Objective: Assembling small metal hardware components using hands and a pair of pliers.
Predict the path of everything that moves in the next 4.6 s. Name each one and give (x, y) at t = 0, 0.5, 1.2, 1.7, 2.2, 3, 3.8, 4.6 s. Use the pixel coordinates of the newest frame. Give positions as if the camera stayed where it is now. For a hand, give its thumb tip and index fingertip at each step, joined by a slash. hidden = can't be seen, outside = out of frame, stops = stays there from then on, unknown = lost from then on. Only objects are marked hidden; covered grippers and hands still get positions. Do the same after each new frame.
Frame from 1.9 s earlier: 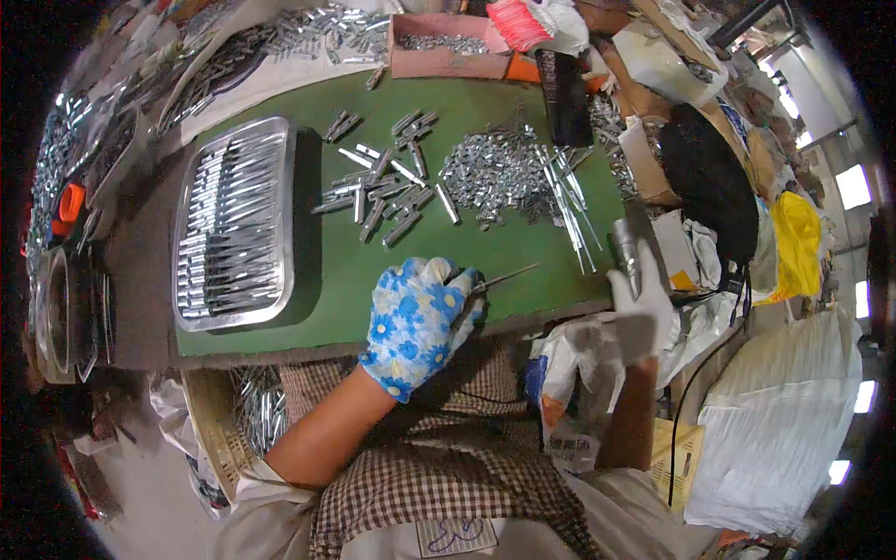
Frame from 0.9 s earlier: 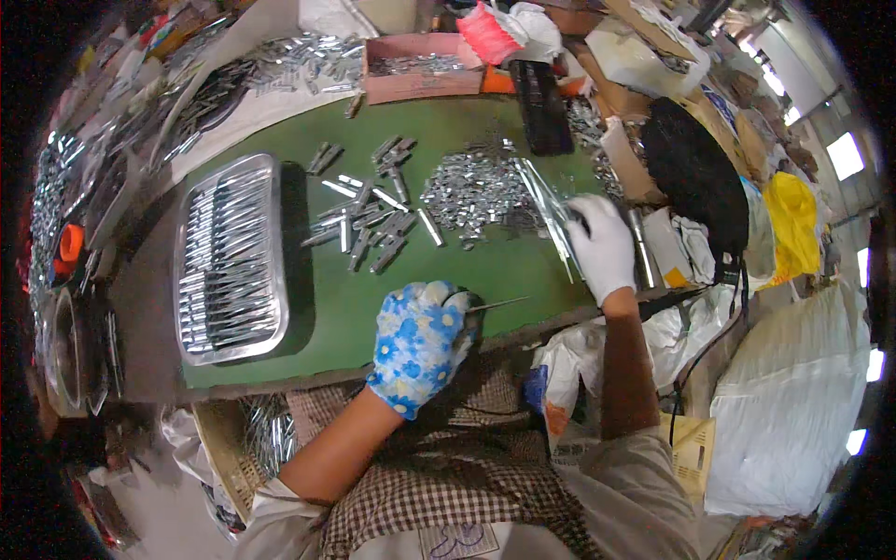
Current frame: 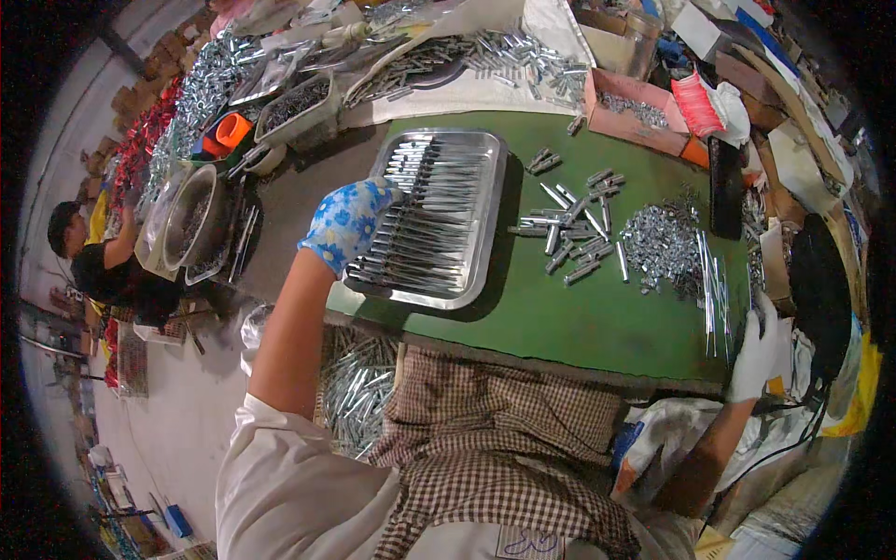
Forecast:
thick steel tapping bar: (765, 347) (765, 347) (765, 347) (765, 347) (765, 347) (765, 347) (766, 340) (730, 353)
slotted metal barrel: hidden (545, 220) (609, 343) (614, 348) (615, 349) stops
left hand: (382, 207)/(395, 195) (518, 222)/(523, 220) (594, 355)/(604, 330) (595, 358)/(606, 333) (591, 359)/(603, 336) (600, 360)/(607, 333) (599, 358)/(607, 331) (602, 360)/(612, 337)
right hand: (753, 315)/(760, 294) (673, 358)/(670, 344) (664, 357)/(666, 349) (664, 355)/(666, 348) (680, 333)/(682, 328) (647, 349)/(646, 335) (753, 351)/(776, 330) (711, 376)/(744, 345)

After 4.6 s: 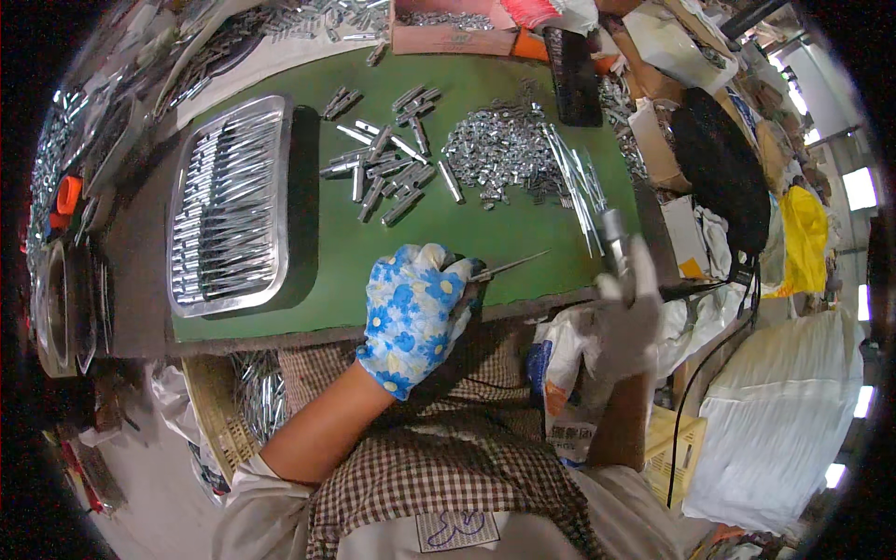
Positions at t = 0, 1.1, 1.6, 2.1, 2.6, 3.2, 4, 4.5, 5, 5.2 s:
thick steel tapping bar: (617, 249) hidden (659, 228) (659, 228) (659, 228) (659, 228) (659, 228) (659, 228) (660, 222) (545, 262)
thin metal rod: (517, 262) (238, 192) hidden hidden hidden hidden hidden hidden hidden hidden
slotted metal barrel: (479, 276) (209, 195) hidden hidden hidden hidden hidden hidden hidden hidden
thin metal rod: hidden hidden (523, 249) (497, 275) (505, 273) (507, 270) (503, 270) (513, 267) (522, 264) (512, 266)
slotted metal barrel: hidden hidden (365, 151) (465, 278) (475, 274) stops
left hand: (463, 298)/(464, 271) (205, 207)/(201, 197) (340, 174)/(344, 161) (441, 299)/(451, 262) (456, 291)/(461, 265) (456, 296)/(463, 268) (465, 289)/(464, 270) (455, 288)/(459, 271) (460, 288)/(467, 262) (458, 289)/(465, 264)
right hand: (604, 278)/(635, 235) (642, 201)/(651, 199) (529, 260)/(530, 242) (517, 280)/(513, 271) (522, 276)/(520, 268) (530, 254)/(533, 248) (501, 268)/(496, 255) (484, 278)/(484, 276) (645, 231)/(669, 204) (547, 301)/(559, 255)

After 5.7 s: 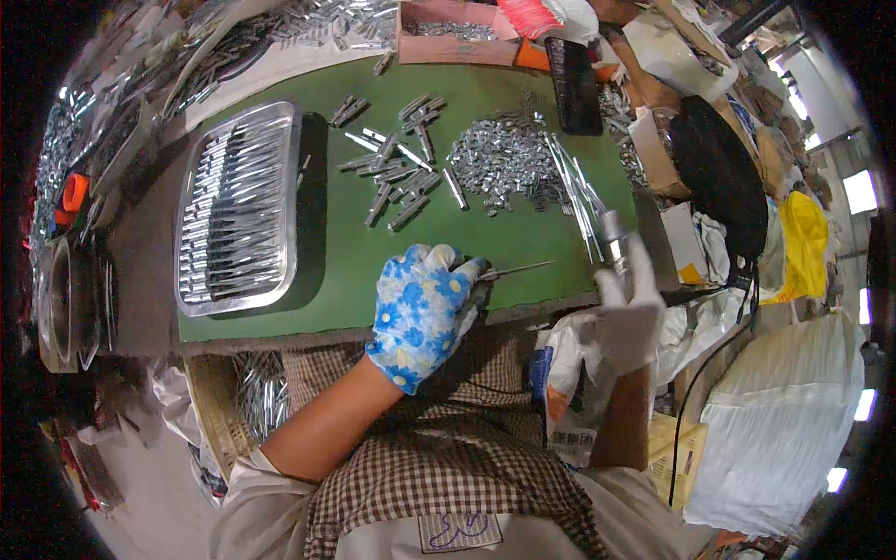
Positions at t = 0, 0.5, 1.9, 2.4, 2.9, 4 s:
thick steel tapping bar: (617, 249) hidden (658, 236) stops
thin metal rod: (524, 267) (485, 268) hidden hidden hidden hidden
slotted metal barrel: (484, 276) (443, 254) hidden hidden hidden hidden
left hand: (476, 293)/(476, 272) (403, 268)/(410, 239) (339, 174)/(345, 160) (452, 303)/(464, 274) (455, 299)/(464, 273) (461, 299)/(466, 274)
right hand: (597, 276)/(626, 234) (613, 210)/(620, 203) (527, 278)/(523, 261) (524, 284)/(523, 275) (524, 281)/(523, 272) (571, 202)/(572, 197)

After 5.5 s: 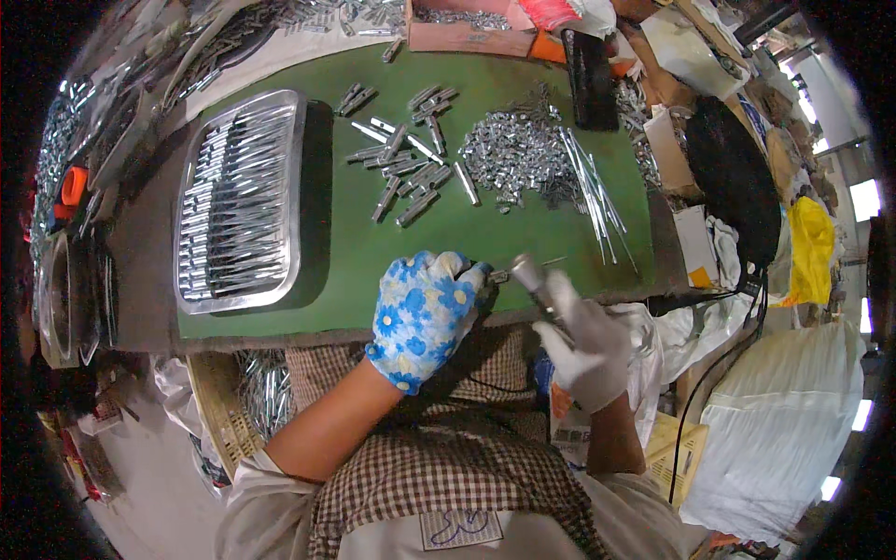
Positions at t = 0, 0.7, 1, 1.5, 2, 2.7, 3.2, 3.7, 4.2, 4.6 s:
thick steel tapping bar: (538, 287) (675, 240) stops
thin metal rod: (539, 265) (546, 269) (548, 270) (380, 204) (248, 162) hidden hidden hidden hidden hidden
slotted metal barrel: (496, 277) (511, 275) (513, 278) (346, 211) (220, 166) hidden hidden hidden hidden hidden
thin metal rod: hidden (620, 228) (622, 227) (571, 230) (566, 230) (550, 224) (528, 263) (535, 276) stops
left hand: (476, 293)/(481, 270) (488, 294)/(492, 268) (496, 294)/(507, 265) (244, 179)/(241, 167) (208, 178)/(219, 166) (328, 95)/(325, 74) (479, 273)/(484, 255) (481, 292)/(486, 267) stops
right hand: (534, 332)/(538, 275) (624, 245)/(632, 234) (621, 236)/(627, 231) (579, 242)/(583, 229) (576, 243)/(580, 232) (558, 240)/(565, 230) (555, 274)/(551, 262) (551, 279)/(552, 271) (557, 262)/(557, 253) (571, 196)/(572, 190)

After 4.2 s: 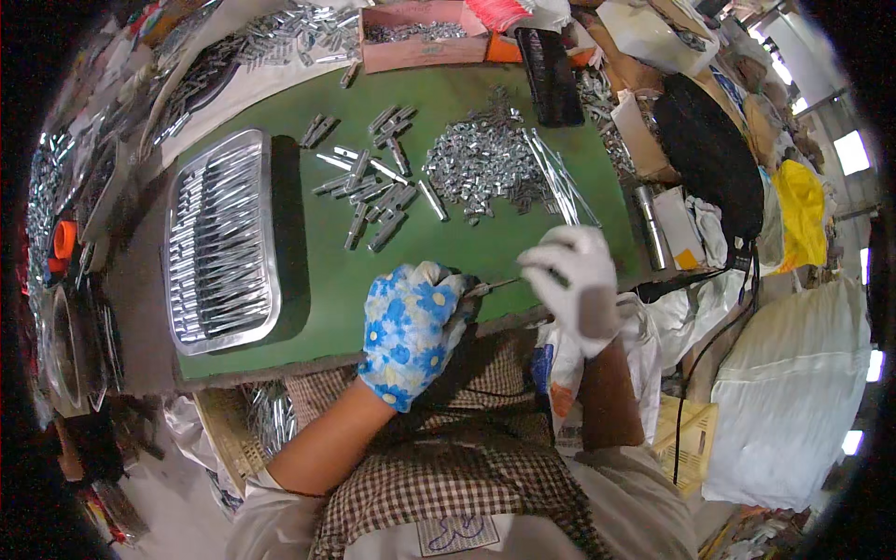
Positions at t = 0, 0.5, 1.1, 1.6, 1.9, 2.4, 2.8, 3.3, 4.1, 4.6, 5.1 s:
thick steel tapping bar: (651, 227) (651, 227) (651, 227) (653, 219) (546, 271) (519, 300) (645, 224) (651, 234) stops
thin metal rod: (508, 281) (514, 279) (502, 284) (524, 277) (513, 279) (525, 275) (521, 278) (381, 239) (221, 199) hidden hidden
slotted metal barrel: (476, 291) (479, 289) (479, 291) (484, 288) (480, 288) (483, 288) (487, 287) (350, 249) (197, 207) hidden hidden
thin metal rod: hidden hidden hidden hidden hidden hidden hidden (586, 188) (409, 197) hidden hidden
left hand: (463, 310)/(462, 286) (465, 307)/(463, 284) (469, 308)/(463, 285) (467, 306)/(468, 283) (467, 304)/(466, 283) (468, 304)/(466, 283) (474, 305)/(478, 281) (241, 219)/(236, 188) (193, 226)/(192, 201) (199, 233)/(203, 202) (205, 233)/(208, 196)
right hand: (535, 266)/(534, 258) (543, 198)/(544, 190) (501, 284)/(496, 265) (642, 238)/(663, 205) (575, 304)/(582, 258) (527, 339)/(544, 281) (632, 244)/(656, 215) (592, 203)/(600, 194) (421, 210)/(423, 197) (246, 206)/(254, 198) (239, 204)/(247, 194)

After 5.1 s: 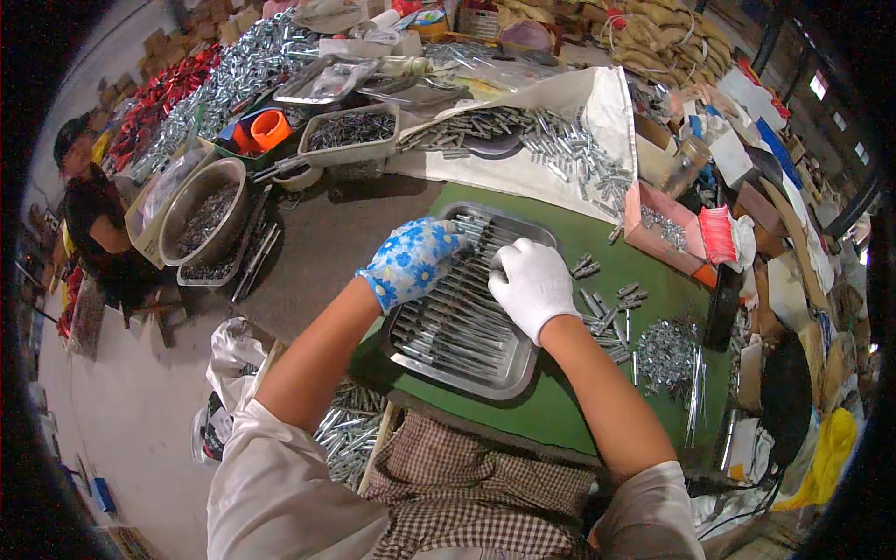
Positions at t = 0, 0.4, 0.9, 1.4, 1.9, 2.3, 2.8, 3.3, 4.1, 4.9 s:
thin metal rod: hidden hidden hidden hidden hidden hidden hidden (510, 306) (621, 438) (625, 434)
slotted metal barrel: hidden hidden hidden hidden hidden hidden hidden (486, 305) (612, 433) (608, 432)
left hand: (442, 267)/(465, 241) (436, 260)/(453, 238) (433, 254)/(453, 232) (436, 245)/(444, 238) (451, 245)/(460, 237) (442, 240)/(447, 230) (443, 246)/(451, 229) (463, 337)/(489, 295) (593, 444)/(607, 426) (586, 434)/(604, 421)
right hand: (495, 273)/(503, 270) (488, 260)/(495, 253) (477, 254)/(479, 245) (471, 250)/(476, 242) (479, 249)/(487, 236) (477, 249)/(490, 241) (481, 254)/(490, 247) (521, 321)/(523, 307) (623, 446)/(627, 438) (632, 440)/(637, 433)

